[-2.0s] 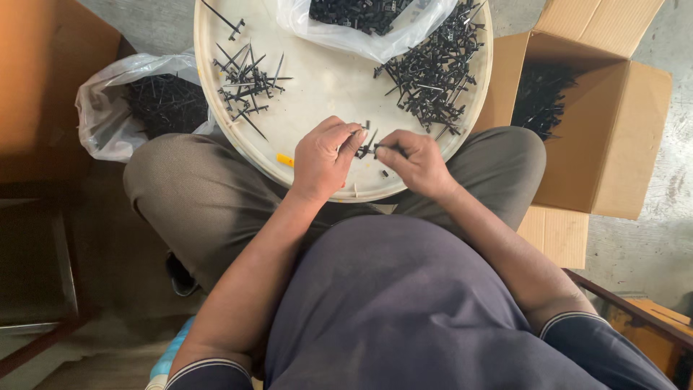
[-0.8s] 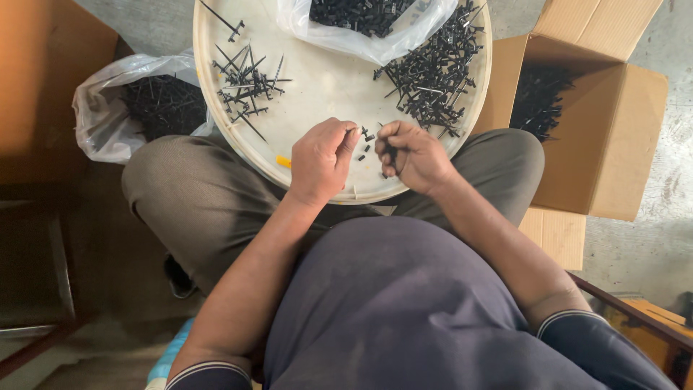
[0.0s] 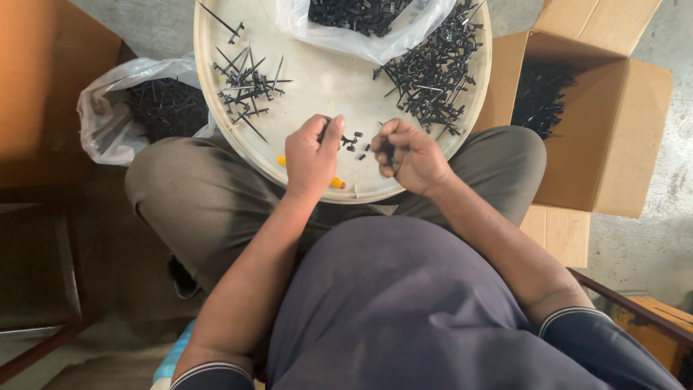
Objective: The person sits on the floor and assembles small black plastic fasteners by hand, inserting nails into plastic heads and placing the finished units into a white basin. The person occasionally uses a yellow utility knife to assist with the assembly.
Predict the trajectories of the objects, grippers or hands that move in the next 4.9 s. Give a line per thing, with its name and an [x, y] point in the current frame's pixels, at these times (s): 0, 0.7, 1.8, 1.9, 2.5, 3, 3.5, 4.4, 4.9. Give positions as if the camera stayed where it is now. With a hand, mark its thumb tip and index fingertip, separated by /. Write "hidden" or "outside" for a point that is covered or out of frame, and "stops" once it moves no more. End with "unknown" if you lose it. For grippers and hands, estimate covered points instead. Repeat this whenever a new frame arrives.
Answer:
black plastic sprue with small heads: [343, 138] [359, 146] [259, 91] hidden hidden hidden hidden hidden hidden
black plastic sprue with small heads: [381, 125] [381, 125] [381, 125] [381, 125] [369, 143] [353, 149] [368, 153] [337, 148] [367, 156]
left hand: [341, 120]/[335, 139] [365, 135]/[349, 145] [290, 101]/[262, 88] [307, 105]/[304, 103] [371, 155]/[359, 144] [353, 136]/[352, 140] [366, 149]/[357, 150] [335, 127]/[323, 148] [369, 144]/[349, 156]
right hand: [393, 133]/[388, 132] [386, 131]/[384, 142] [425, 132]/[422, 143] [416, 133]/[413, 147] [383, 136]/[393, 148] [388, 133]/[377, 150] [376, 130]/[380, 144] [384, 145]/[379, 147] [368, 141]/[374, 151]

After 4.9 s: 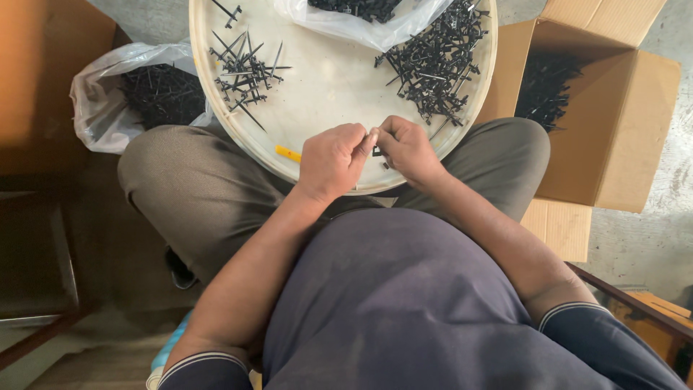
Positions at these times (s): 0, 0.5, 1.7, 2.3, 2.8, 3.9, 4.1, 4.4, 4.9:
black plastic sprue with small heads: hidden hidden hidden [360, 136] [390, 151] [395, 163] [389, 168] [380, 159] [379, 159]
handful of small black plastic heads: hidden hidden [372, 175] [392, 159] [405, 160] [403, 168] [398, 176] [400, 171] [403, 162]
left hand: [376, 133]/[355, 146] [371, 138]/[356, 148] [370, 75]/[371, 68] [346, 133]/[347, 137] [397, 179]/[388, 157] [403, 169]/[395, 170] [398, 171]/[391, 169] [388, 165]/[376, 168] [380, 156]/[364, 167]
right hand: [374, 131]/[380, 142] [368, 146]/[371, 157] [364, 151]/[362, 164] [393, 124]/[376, 129] [401, 140]/[398, 144] [404, 147]/[397, 155] [394, 154]/[386, 165] [373, 168]/[379, 172] [391, 167]/[403, 170]

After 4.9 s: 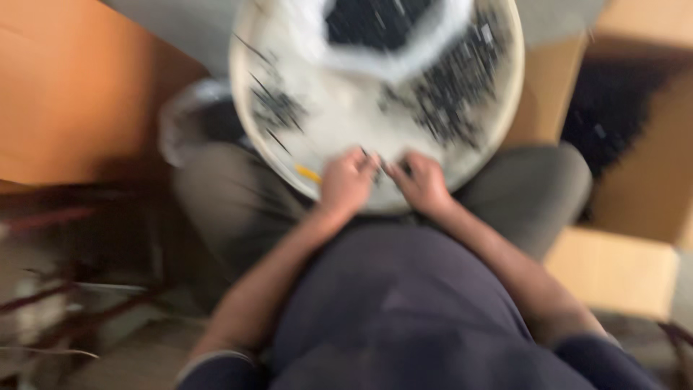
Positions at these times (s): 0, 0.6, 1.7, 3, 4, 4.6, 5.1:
black plastic sprue with small heads: [376, 165] [350, 151] [395, 164] hidden hidden hidden hidden
black plastic sprue with small heads: hidden hidden hidden hidden [429, 122] [391, 165] [373, 146]
handful of small black plastic heads: [399, 168] [395, 154] hidden [417, 176] [412, 179] hidden hidden
left hand: [374, 162]/[361, 173] [347, 132]/[337, 156] [385, 178]/[372, 184] [394, 141]/[383, 113] [424, 130]/[425, 116] [383, 179]/[383, 163] [362, 149]/[366, 136]
right hand: [388, 172]/[402, 176] [390, 134]/[389, 138] [400, 167]/[396, 165] [419, 156]/[412, 165] [408, 159]/[404, 167] [404, 159]/[407, 163] [386, 143]/[395, 148]

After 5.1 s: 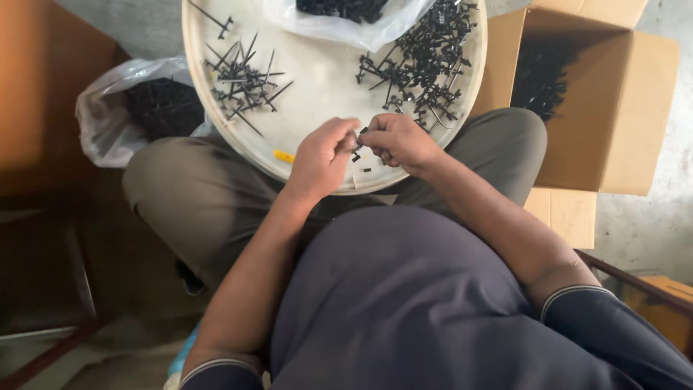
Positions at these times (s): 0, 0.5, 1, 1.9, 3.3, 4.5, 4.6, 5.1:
black plastic sprue with small heads: [357, 145] [362, 141] [365, 142] [341, 145] [355, 162] [329, 149] [327, 143] hidden
handful of small black plastic heads: hidden [387, 150] [389, 148] [376, 154] hidden hidden [407, 178] hidden
left hand: [350, 147]/[353, 135] [355, 137]/[355, 142] [361, 142]/[357, 141] [340, 132]/[335, 150] [359, 150]/[354, 167] [342, 150]/[344, 160] [337, 146]/[335, 151] [291, 115]/[283, 109]
right hand: [369, 142]/[377, 147] [380, 128]/[376, 136] [379, 123]/[379, 134] [378, 139]/[371, 139] [363, 169]/[376, 169] [386, 166]/[394, 170] [394, 161]/[400, 169] [384, 171]/[386, 175]

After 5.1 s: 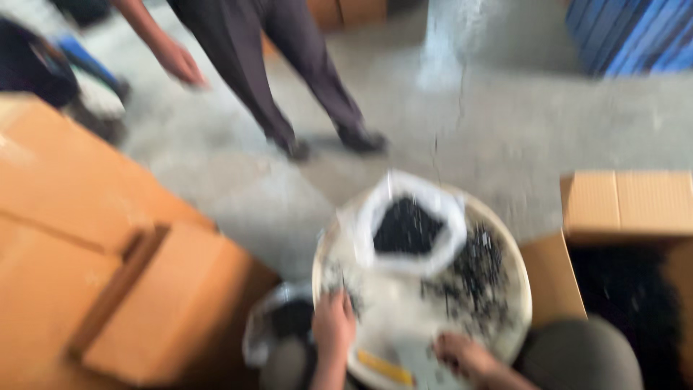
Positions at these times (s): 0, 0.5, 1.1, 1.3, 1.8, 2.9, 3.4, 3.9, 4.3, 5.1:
black plastic sprue with small heads: hidden hidden hidden hidden hidden hidden [395, 303] [398, 298] [407, 306] [391, 320]
left hand: [348, 292]/[343, 288] [364, 303]/[340, 279] [356, 317]/[350, 283] [372, 320]/[366, 297] [376, 309]/[367, 294] [389, 313]/[382, 296] [398, 301]/[394, 292] [400, 295]/[399, 294] [397, 310]/[396, 307] [388, 322]/[389, 320]
right hand: [433, 342]/[436, 347] [422, 341]/[423, 341] [424, 337]/[423, 335] [421, 332]/[420, 332] [429, 317]/[426, 324] [423, 301]/[414, 282] [418, 332]/[407, 314] [426, 335]/[415, 325] [419, 311]/[412, 298] [405, 328]/[402, 320]

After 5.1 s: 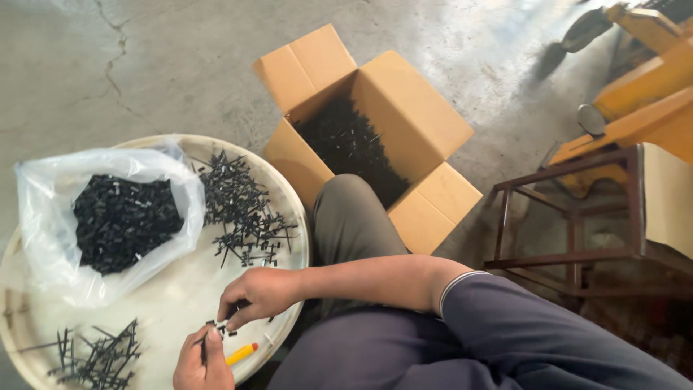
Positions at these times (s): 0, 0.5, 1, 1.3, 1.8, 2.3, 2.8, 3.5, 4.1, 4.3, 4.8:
black plastic sprue with small heads: [217, 329] [233, 296] [213, 318] [207, 319] [229, 304] [229, 301] [151, 342] [177, 314] stops
black plastic sprue with small heads: hidden hidden hidden [235, 298] [235, 298] [235, 298] [235, 298] [235, 290] [220, 314] [230, 308] [208, 315]
handful of small black plastic heads: hidden [262, 274] [258, 284] [255, 291] [259, 286] [262, 281] [265, 276] hidden hidden hidden [258, 291]
left hand: [216, 331]/[217, 326] [218, 313]/[213, 315] [209, 309]/[216, 326] [199, 311]/[208, 332] [220, 310]/[219, 319] [224, 309]/[220, 325] [142, 337]/[130, 348] [231, 308]/[216, 301] [218, 310]/[219, 314] [221, 311]/[222, 313] [213, 311]/[208, 313]
right hand: [234, 328]/[227, 320] [253, 269]/[250, 268] [230, 312]/[237, 303] [236, 290]/[239, 287] [236, 291]/[248, 291] [240, 303]/[249, 306] [259, 263]/[257, 264] [241, 283]/[255, 275] [237, 290]/[238, 290] [235, 289]/[247, 291] [246, 278]/[247, 286]

